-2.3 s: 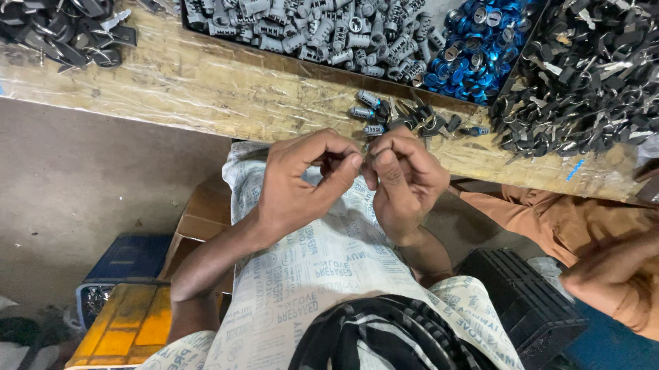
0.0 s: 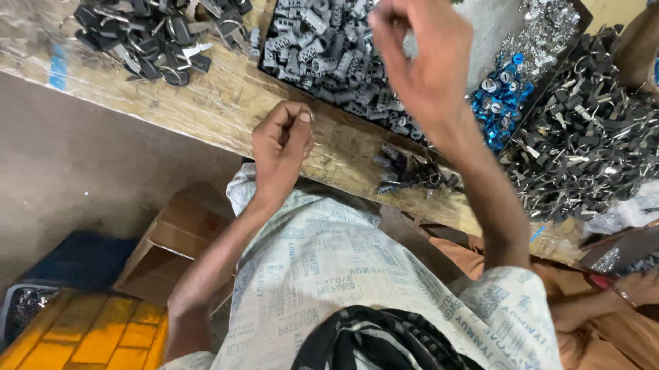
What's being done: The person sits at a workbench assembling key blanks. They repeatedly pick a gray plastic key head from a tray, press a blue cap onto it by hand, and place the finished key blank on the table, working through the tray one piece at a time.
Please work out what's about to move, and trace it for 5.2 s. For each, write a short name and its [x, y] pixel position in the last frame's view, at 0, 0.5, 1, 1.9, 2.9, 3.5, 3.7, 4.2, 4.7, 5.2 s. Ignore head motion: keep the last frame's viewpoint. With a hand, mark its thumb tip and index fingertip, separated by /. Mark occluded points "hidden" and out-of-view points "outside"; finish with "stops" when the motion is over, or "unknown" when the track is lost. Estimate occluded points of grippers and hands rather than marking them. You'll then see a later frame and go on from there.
gray lock cylinder: hidden hidden hidden hidden [394, 201] [384, 207] [384, 207] [346, 157] [336, 145] [336, 144]
left hand: [311, 117]/[315, 124] [361, 178]/[369, 178] [372, 198]/[379, 200] [351, 169]/[356, 169] [384, 191]/[380, 204] [377, 202]/[369, 202] [391, 212]/[386, 200] [342, 155]/[345, 153] [334, 142]/[334, 135] [337, 142]/[334, 135]
right hand: [367, 56]/[379, 52] [375, 185]/[387, 186] [387, 207]/[397, 210] [443, 135]/[448, 129] [404, 199]/[397, 185] [391, 209]/[383, 199] [387, 206]/[382, 194] [456, 136]/[464, 127] [462, 125]/[460, 113] [463, 82]/[468, 69]

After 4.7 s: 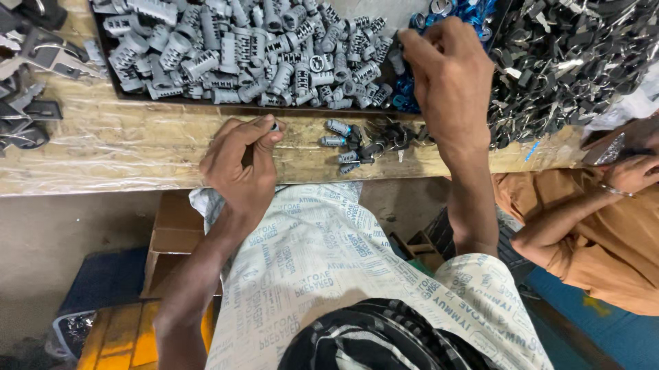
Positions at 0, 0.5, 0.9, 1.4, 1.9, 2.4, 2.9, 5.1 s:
bunch of black keys with lock cylinders: [366, 144] [366, 144] [366, 144] [366, 144] [366, 144] [348, 148] [352, 148] [349, 140]
gray lock cylinder: [275, 127] [274, 127] [274, 127] [349, 201] [340, 194] [308, 143] [308, 145] hidden
blue metal cap: hidden outside outside [355, 200] [342, 190] [312, 140] [313, 142] hidden
left hand: [273, 124]/[268, 118] [275, 123]/[268, 118] [274, 125]/[269, 118] [342, 202]/[342, 203] [349, 193]/[354, 188] [312, 145]/[314, 132] [319, 148]/[317, 135] [344, 158]/[352, 159]
right hand: [419, 57]/[413, 42] outside outside [358, 199]/[364, 189] [340, 194]/[349, 191] [350, 159]/[361, 145] [357, 156]/[363, 148] [371, 156]/[368, 160]

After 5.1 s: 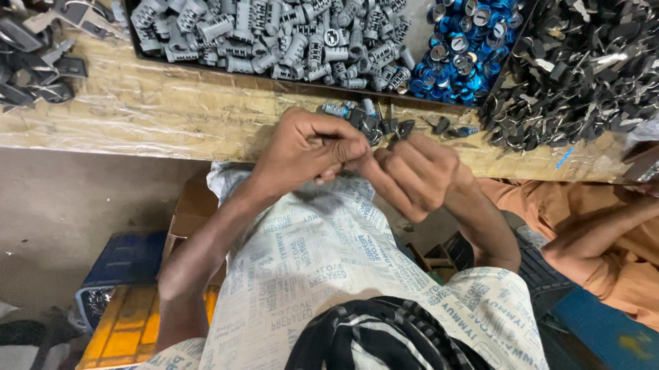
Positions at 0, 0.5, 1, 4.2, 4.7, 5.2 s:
left hand: [357, 143]/[364, 145] [305, 98]/[303, 97] [297, 107]/[298, 110] [263, 85]/[266, 90] [265, 88]/[267, 91] [248, 97]/[261, 106]

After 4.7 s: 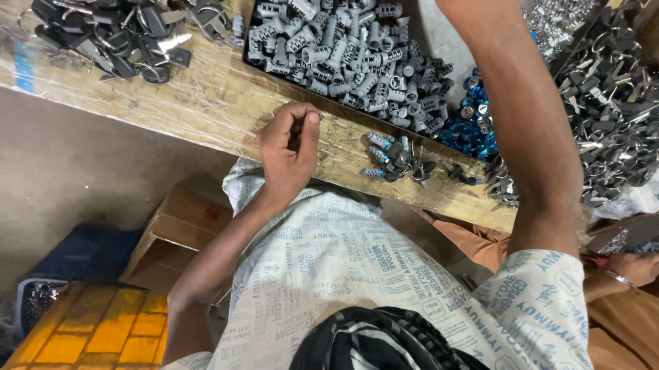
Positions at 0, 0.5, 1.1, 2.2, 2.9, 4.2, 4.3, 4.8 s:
gray lock cylinder: hidden hidden hidden hidden hidden [361, 178] [360, 179] [359, 193]
left hand: [315, 114]/[315, 117] [301, 118]/[309, 128] [346, 166]/[356, 173] [347, 170]/[354, 171] [331, 129]/[331, 133] [353, 175]/[348, 180] [352, 176]/[345, 179] [367, 203]/[359, 185]

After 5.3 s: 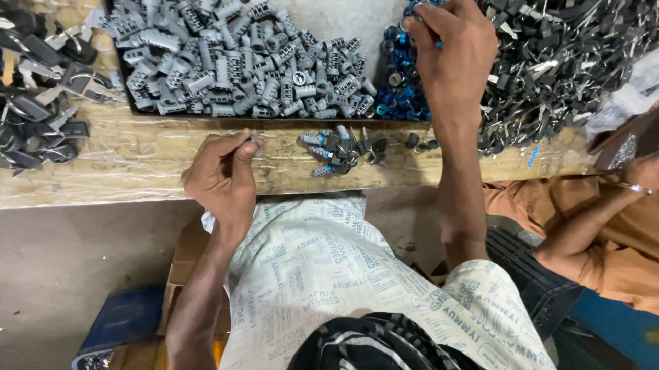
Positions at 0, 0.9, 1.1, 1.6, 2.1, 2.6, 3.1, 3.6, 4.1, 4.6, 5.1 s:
bunch of black keys with lock cylinders: [340, 150] [340, 150] [340, 150] [340, 150] [340, 150] [327, 156] [342, 163] [345, 162] [335, 155] [338, 146] [318, 159]
gray lock cylinder: [252, 142] [245, 142] [262, 161] [330, 210] [330, 214] [270, 162] [310, 172] [296, 170] [291, 162] [291, 163] [291, 170]
blue metal cap: hidden hidden hidden [336, 209] [334, 212] [275, 160] [315, 169] [300, 168] [295, 160] [295, 162] [296, 168]
left hand: [252, 141]/[247, 136] [242, 140]/[236, 132] [260, 151]/[256, 145] [331, 214]/[326, 206] [338, 214]/[344, 208] [282, 160]/[274, 149] [320, 174]/[319, 163] [299, 173]/[304, 158] [287, 165]/[301, 153] [296, 161]/[302, 153] [283, 171]/[302, 158]
right hand: [409, 23]/[416, 10] outside [352, 61]/[349, 57] [339, 209]/[344, 201] [330, 219]/[340, 216] [325, 163]/[334, 154] [349, 167]/[349, 162] [347, 177]/[344, 165] [336, 168]/[330, 157] [323, 174]/[325, 165] [320, 182]/[314, 163]

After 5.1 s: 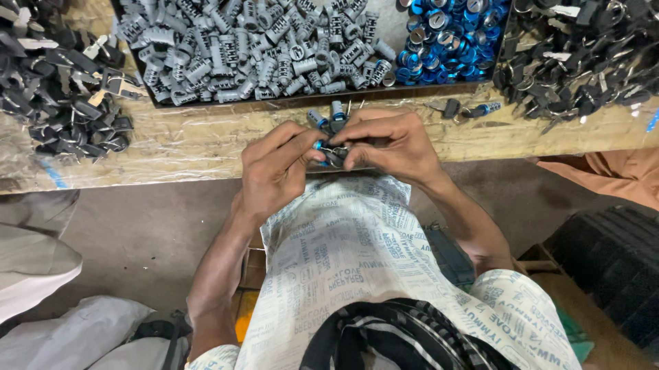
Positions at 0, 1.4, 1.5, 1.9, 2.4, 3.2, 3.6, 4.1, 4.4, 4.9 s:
bunch of black keys with lock cylinders: [332, 136] [328, 130] [326, 133] [325, 132] [321, 120] [323, 128] [316, 124] [362, 130] [361, 118] [365, 128]
gray lock cylinder: [313, 147] [298, 152] [294, 153] [306, 145] [306, 148] [305, 151] [282, 133] [335, 124] hidden hidden
blue metal cap: [318, 145] [309, 143] [309, 143] [311, 142] [311, 146] [311, 151] [291, 133] [344, 130] hidden hidden
left hand: [306, 148]/[321, 135] [310, 147]/[308, 140] [311, 146]/[309, 144] [311, 146]/[309, 134] [314, 147]/[317, 137] [303, 149]/[308, 138] [280, 143]/[275, 127] [311, 132]/[308, 121] [301, 111]/[299, 105] [296, 115]/[299, 111]
right hand: [346, 159]/[338, 139] [313, 156]/[329, 125] [331, 156]/[332, 127] [343, 152]/[332, 120] [322, 138]/[330, 119] [351, 144]/[350, 133] [356, 144]/[363, 117] [409, 139]/[429, 127] [330, 164]/[328, 140] outside

